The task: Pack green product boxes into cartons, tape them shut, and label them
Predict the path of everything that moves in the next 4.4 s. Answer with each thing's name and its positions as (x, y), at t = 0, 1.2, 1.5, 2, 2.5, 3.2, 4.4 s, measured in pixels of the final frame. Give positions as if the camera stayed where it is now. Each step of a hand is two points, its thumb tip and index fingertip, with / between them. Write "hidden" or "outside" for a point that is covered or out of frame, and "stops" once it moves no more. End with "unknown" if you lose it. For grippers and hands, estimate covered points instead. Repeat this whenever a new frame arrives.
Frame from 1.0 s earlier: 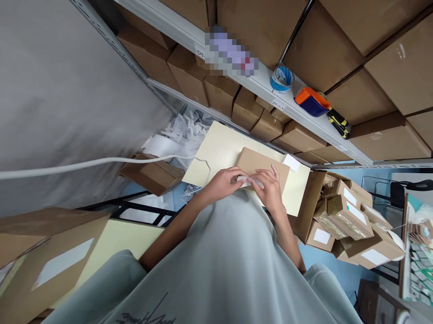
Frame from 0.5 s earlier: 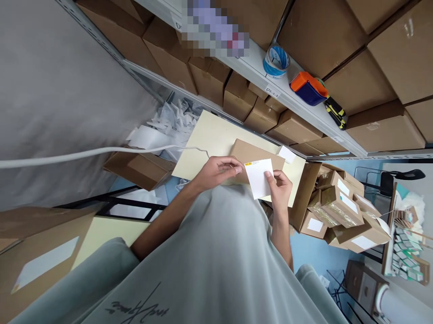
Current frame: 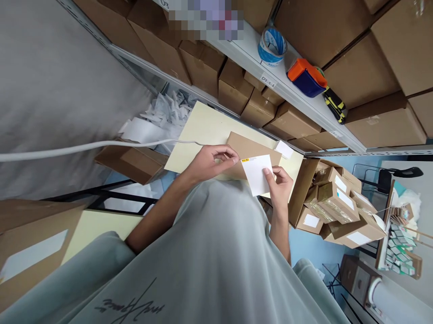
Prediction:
white shipping label with yellow corner: (258, 175) (259, 174) (260, 180) (243, 170) (239, 167) (268, 173) (278, 181)
left hand: (241, 161)/(237, 163) (259, 177)/(255, 179) (260, 180)/(257, 182) (237, 161)/(235, 160) (245, 182)/(235, 186) (270, 171)/(264, 166) (272, 170)/(263, 174)
right hand: (265, 168)/(265, 175) (263, 175)/(259, 175) (264, 179)/(260, 180) (268, 175)/(265, 175) (242, 179)/(242, 174) (270, 179)/(267, 178) (278, 171)/(276, 173)

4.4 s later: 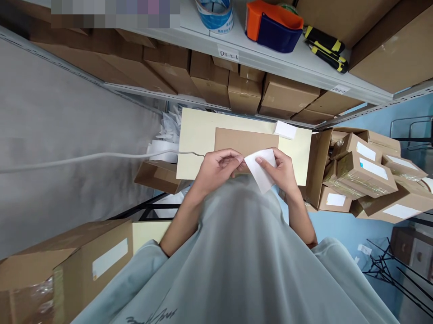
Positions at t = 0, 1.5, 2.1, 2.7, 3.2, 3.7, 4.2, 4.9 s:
white shipping label with yellow corner: (261, 168) (244, 176) (234, 157) (196, 149) (200, 148) (229, 148) (254, 152) (266, 151)
translucent label backing paper: hidden hidden hidden (123, 130) (14, 87) hidden hidden hidden
left hand: (247, 158)/(242, 165) (248, 165)/(244, 169) (227, 157)/(223, 159) (94, 122)/(104, 127) (154, 125)/(167, 127) (217, 142)/(215, 143) (245, 148)/(240, 151) (244, 150)/(241, 153)
right hand: (255, 157)/(260, 160) (248, 161)/(252, 154) (241, 159)/(243, 163) (210, 157)/(218, 161) (211, 154)/(217, 156) (241, 171)/(239, 167) (267, 155)/(266, 156) (274, 155)/(275, 159)

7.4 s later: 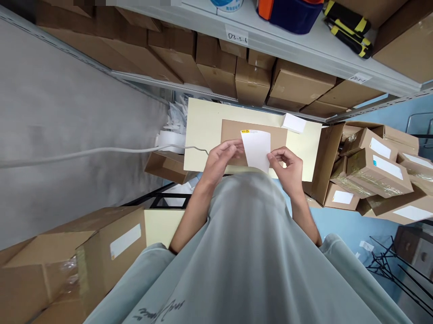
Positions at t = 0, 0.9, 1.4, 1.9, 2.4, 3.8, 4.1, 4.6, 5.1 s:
white shipping label with yellow corner: (256, 149) (253, 146) (251, 147) (251, 146) (251, 148) (251, 148) (251, 148) (247, 144) (229, 131)
flat brown cardboard carton: (254, 145) (254, 145) (254, 145) (254, 145) (254, 145) (254, 145) (254, 145) (249, 144) (231, 130)
left hand: (235, 144)/(243, 142) (244, 146)/(243, 149) (241, 146)/(243, 149) (245, 145)/(241, 149) (248, 136)/(238, 144) (244, 160)/(245, 150) (237, 156)/(240, 149) (225, 163)/(222, 147) (206, 138)/(194, 124)
right hand: (268, 155)/(269, 159) (261, 145)/(262, 149) (261, 147)/(258, 149) (261, 148)/(261, 149) (260, 137)/(263, 147) (254, 155)/(259, 155) (259, 155)/(261, 154) (267, 165)/(274, 154) (259, 147)/(265, 135)

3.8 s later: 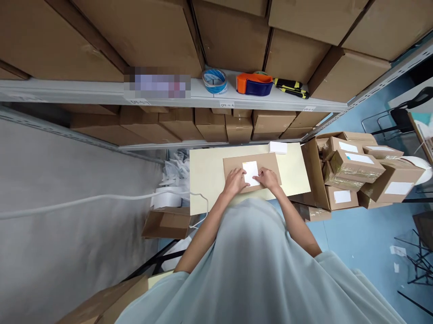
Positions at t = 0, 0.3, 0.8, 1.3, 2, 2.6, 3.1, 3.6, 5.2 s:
white shipping label with yellow corner: (250, 174) (250, 174) (247, 171) (229, 165) stops
flat brown cardboard carton: (252, 173) (252, 173) (248, 171) (230, 164) stops
orange and blue tape dispenser: (254, 84) (254, 84) (254, 84) (254, 84) (253, 84) (268, 169) (277, 169) (278, 174) (272, 167)
left hand: (248, 185)/(246, 176) (242, 183)/(243, 176) (233, 191)/(226, 180) (213, 175)/(201, 167) (251, 121)/(246, 110) (257, 167)/(253, 161) (264, 169)/(264, 166) (264, 176)/(265, 176) unknown
right hand: (255, 178)/(259, 177) (259, 177)/(261, 176) (269, 182)/(271, 172) (258, 170)/(259, 160) (249, 94)/(255, 88) (264, 177)/(269, 176) (273, 178)/(276, 176) (275, 183)/(278, 183) (270, 173)/(271, 169)

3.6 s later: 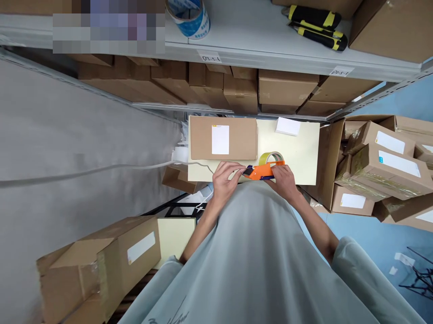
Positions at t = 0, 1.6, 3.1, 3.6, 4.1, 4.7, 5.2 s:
white shipping label with yellow corner: (221, 140) (221, 140) (223, 148) (225, 148) (228, 146) (230, 143) (223, 144)
flat brown cardboard carton: (223, 139) (223, 139) (231, 148) (233, 148) (233, 148) (234, 148) (228, 148)
orange and blue tape dispenser: (265, 168) (273, 151) (296, 151) (271, 145) (247, 170) (268, 173) (280, 138)
right hand: (261, 177)/(267, 176) (269, 157)/(273, 153) (295, 153)/(294, 153) (271, 150)/(272, 144) (253, 172)/(249, 170) (271, 177)/(269, 173) (281, 144)/(282, 140)

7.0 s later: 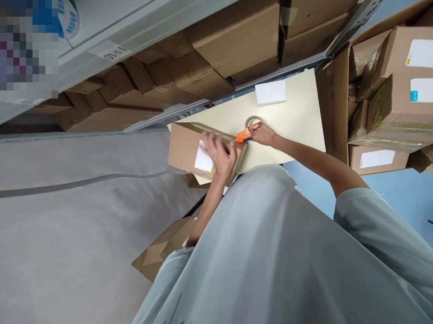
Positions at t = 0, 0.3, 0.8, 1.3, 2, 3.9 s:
white shipping label with yellow corner: (204, 157) (192, 172) (190, 164) (198, 167) (196, 166) (172, 145)
flat brown cardboard carton: (206, 152) (195, 161) (198, 158) (203, 159) (202, 160) (199, 159)
orange and blue tape dispenser: (248, 131) (243, 156) (248, 163) (268, 116) (227, 101) outside
left hand: (230, 141)/(222, 136) (187, 140)/(172, 150) (214, 143)/(189, 137) (218, 143)/(196, 136) (218, 142)/(196, 136) (178, 179)/(175, 171)
right hand: (254, 135)/(253, 133) (250, 158)/(246, 156) (255, 162)/(249, 161) (268, 122)/(274, 118) (224, 111)/(235, 105) (215, 119)/(216, 112)

